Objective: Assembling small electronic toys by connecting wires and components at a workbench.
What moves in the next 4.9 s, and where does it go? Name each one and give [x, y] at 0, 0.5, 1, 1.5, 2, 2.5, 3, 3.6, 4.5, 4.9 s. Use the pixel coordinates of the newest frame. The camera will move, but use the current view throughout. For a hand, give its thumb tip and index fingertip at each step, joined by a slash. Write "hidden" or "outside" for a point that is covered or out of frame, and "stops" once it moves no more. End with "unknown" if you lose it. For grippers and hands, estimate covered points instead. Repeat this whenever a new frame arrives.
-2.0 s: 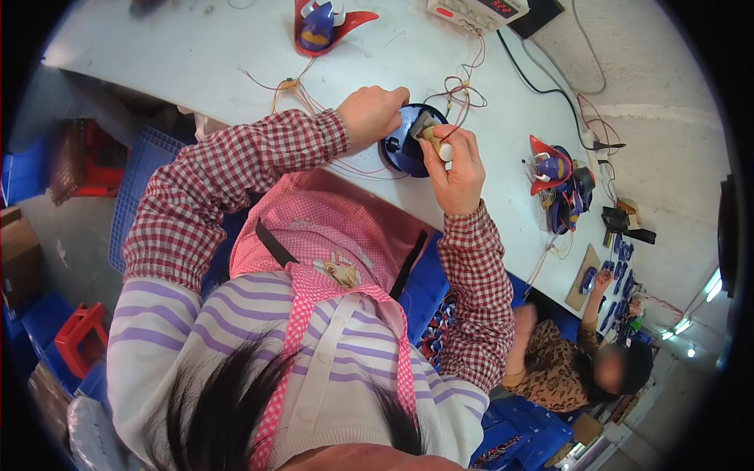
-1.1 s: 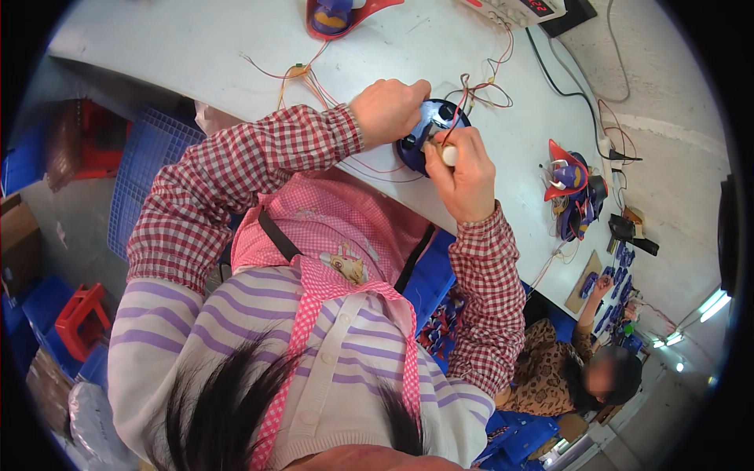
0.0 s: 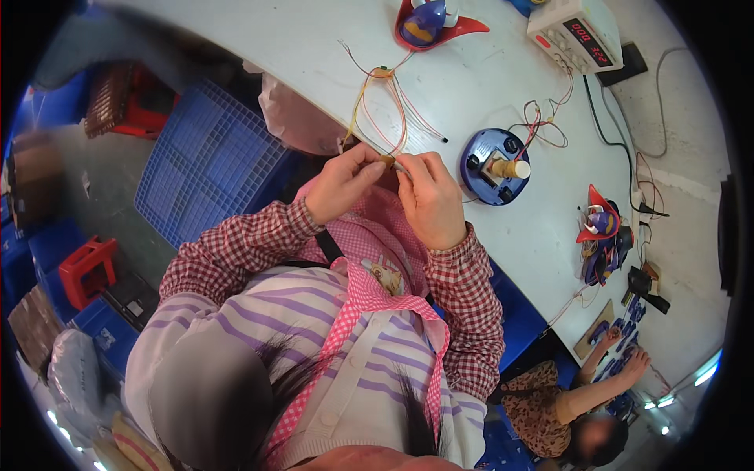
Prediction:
wire harness with small circuit boards: [383, 108] [383, 108] [379, 105] [378, 109] [377, 110] [383, 108] [385, 106] [380, 99] [392, 110] [401, 120]
left hand: [379, 172]/[382, 167] [379, 166]/[384, 171] [380, 165]/[382, 169] [334, 164]/[325, 144] [347, 169]/[349, 142] [336, 171]/[348, 161] [348, 172]/[358, 163] [341, 169]/[351, 158] [388, 166]/[390, 175] [396, 171]/[395, 182]
right hand: [404, 175]/[402, 155] [397, 167]/[399, 154] [405, 104]/[406, 77] [392, 72]/[395, 66] [393, 69]/[397, 63] [438, 102]/[442, 79] [428, 152]/[428, 134] [398, 131]/[404, 116] [391, 186]/[393, 174] [403, 185]/[406, 176]

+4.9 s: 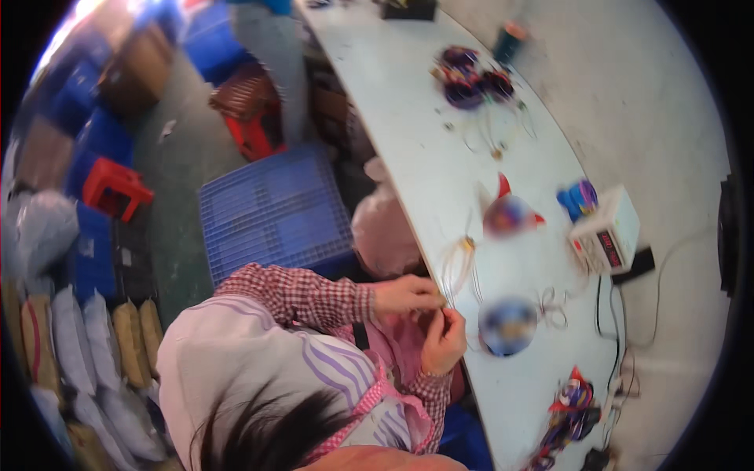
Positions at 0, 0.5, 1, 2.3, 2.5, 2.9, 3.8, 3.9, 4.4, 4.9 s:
wooden-handled power test probe: [510, 329] [510, 329] [510, 329] [552, 355] [544, 361] stops
purple toy head with red collar: [508, 213] [508, 213] [508, 213] [508, 213] [508, 213] [501, 205] [512, 316] [514, 325] [427, 141] [384, 48]
round blue toy base: [508, 327] [508, 327] [508, 327] [508, 327] [508, 327] [508, 327] [492, 333] [497, 336] [436, 164] [380, 57]
wire harness with small circuit boards: [461, 267] [461, 263] [462, 261] [474, 264] [474, 264] [464, 235] [468, 336] [469, 344] [414, 204] hidden
left hand: [438, 302]/[432, 310] [419, 297]/[423, 303] [426, 297]/[428, 304] [485, 337]/[522, 290] [481, 186]/[478, 158] [492, 218]/[487, 184] [493, 324]/[506, 302] [495, 329]/[509, 298] [429, 146]/[430, 131] [406, 48]/[404, 56]
right hand: [437, 314]/[443, 309] [427, 312]/[434, 303] [430, 315]/[436, 307] [554, 348]/[557, 350] [554, 353]/[561, 356] [457, 249]/[473, 229] [508, 332]/[522, 328] [512, 334]/[526, 331] [480, 270]/[494, 257] [448, 262]/[462, 256]

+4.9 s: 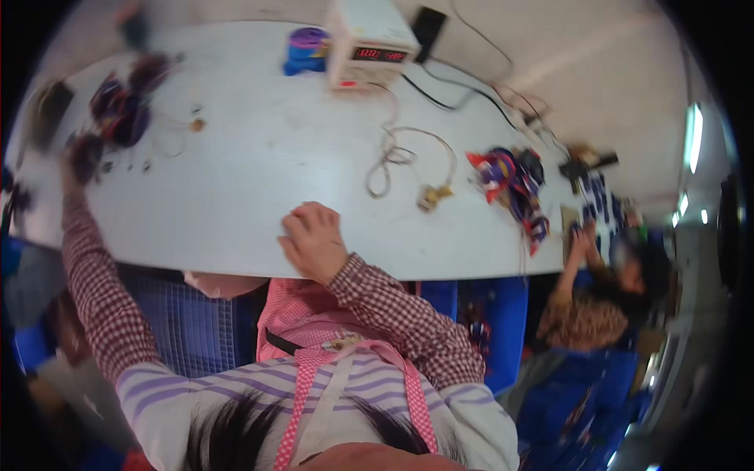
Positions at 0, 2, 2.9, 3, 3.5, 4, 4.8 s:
wooden-handled power test probe: [435, 197] [435, 197] [435, 197] [435, 197] [447, 191] [403, 214] [397, 226]
purple toy head with red collar: [491, 173] hidden [290, 120] [292, 117] [292, 134] stops
round blue toy base: hidden [603, 158] [378, 218] [381, 216] [384, 213] [384, 216] [389, 222]
left hand: [94, 128]/[100, 132] [549, 65]/[589, 58] [267, 133]/[303, 120] [271, 131]/[307, 119] [359, 176]/[357, 164] [362, 194]/[357, 186] [240, 212]/[238, 195]
right hand: [288, 237]/[290, 221] [601, 166]/[595, 164] [394, 218]/[395, 215] [398, 216]/[399, 214] [441, 183]/[446, 176] [398, 217]/[403, 205] [383, 262]/[383, 253]

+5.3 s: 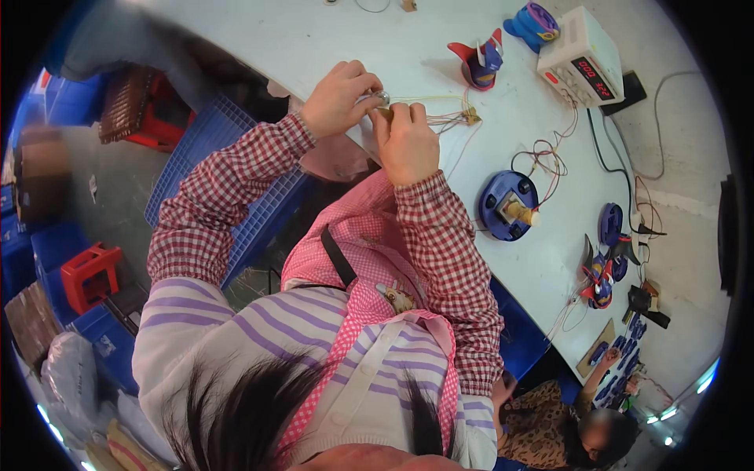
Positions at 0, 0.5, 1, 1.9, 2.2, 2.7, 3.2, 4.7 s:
wire harness with small circuit boards: [445, 117] [447, 117] [448, 116] [429, 114] [430, 112] [426, 109] [426, 108] [448, 123]
left hand: [378, 97]/[379, 88] [376, 94]/[374, 89] [376, 89]/[372, 86] [372, 87]/[373, 78] [370, 85]/[372, 78] [370, 84]/[371, 76] [368, 85]/[370, 76] [372, 99]/[375, 98]
right hand: [379, 117]/[392, 110] [384, 118]/[397, 116] [383, 121]/[393, 117] [463, 113]/[464, 107] [465, 118]/[464, 106] [462, 116]/[461, 107] [460, 114]/[460, 105] [377, 122]/[392, 113]

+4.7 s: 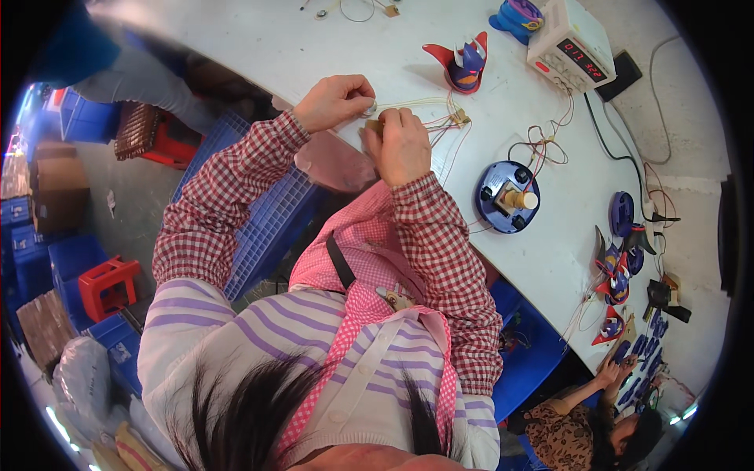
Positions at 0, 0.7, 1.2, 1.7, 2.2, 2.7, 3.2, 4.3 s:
wooden-handled power test probe: [517, 199] [517, 199] [517, 199] [517, 199] [517, 199] [511, 197] [573, 212] [573, 217]
purple toy head with red collar: [464, 65] [464, 65] [464, 65] [464, 65] [464, 65] [464, 65] [464, 65] [504, 105]
round blue toy base: [508, 197] [508, 197] [508, 197] [508, 197] [508, 197] [514, 182] [495, 200] [495, 200]
wire harness with small circuit boards: [438, 120] [456, 129] [467, 129] [467, 125] [474, 133] [474, 133] [474, 133] [501, 166]
left hand: [365, 105]/[369, 103] [412, 159]/[407, 168] [413, 162]/[404, 170] [413, 162]/[407, 171] [409, 153]/[408, 130] [484, 226]/[508, 161] [457, 161]/[443, 116] [493, 122]/[491, 116]
right hand: [371, 127]/[385, 116] [417, 178]/[425, 158] [425, 181]/[430, 171] [428, 178]/[432, 170] [428, 211]/[451, 191] [492, 193]/[508, 185] [572, 200]/[576, 205] [509, 169]/[518, 165]

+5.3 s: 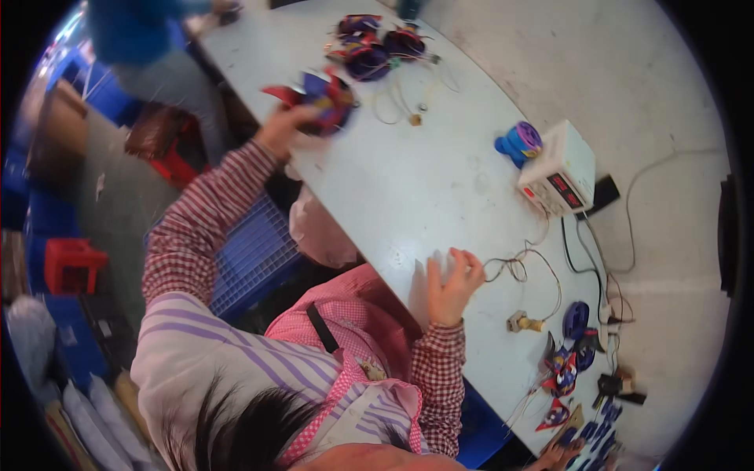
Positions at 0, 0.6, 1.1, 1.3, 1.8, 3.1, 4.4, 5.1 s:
wooden-handled power test probe: [525, 323] [525, 323] [525, 323] [525, 323] [525, 323] [525, 323] [487, 306] [483, 307]
purple toy head with red collar: [316, 97] [286, 35] [304, 44] [304, 44] [304, 44] [304, 44] hidden hidden
round blue toy base: [331, 113] [296, 36] [313, 44] [313, 44] [313, 44] [313, 44] hidden hidden
purple toy head with red collar: [557, 357] [557, 357] [554, 341] [540, 348] [480, 357] [439, 181] [427, 171] [427, 171]
round blue toy base: [576, 320] [576, 320] [576, 320] [576, 320] [570, 311] [476, 303] stops
wire harness with green circuit board: [530, 392] [530, 392] [514, 385] [508, 383] [491, 375] [386, 222] [387, 209] [387, 209]
left hand: [312, 108]/[314, 101] [261, 38]/[256, 27] [470, 373]/[479, 366] [510, 367]/[515, 352] [472, 375]/[482, 348] [428, 192]/[427, 164] [462, 280]/[471, 266] [462, 282]/[472, 269]
right hand: [432, 258]/[449, 245] [460, 294]/[485, 289] [542, 337]/[559, 335] [526, 349]/[549, 343] [568, 320]/[572, 326] [492, 311]/[489, 311] [478, 306]/[495, 301] [473, 311]/[483, 305]

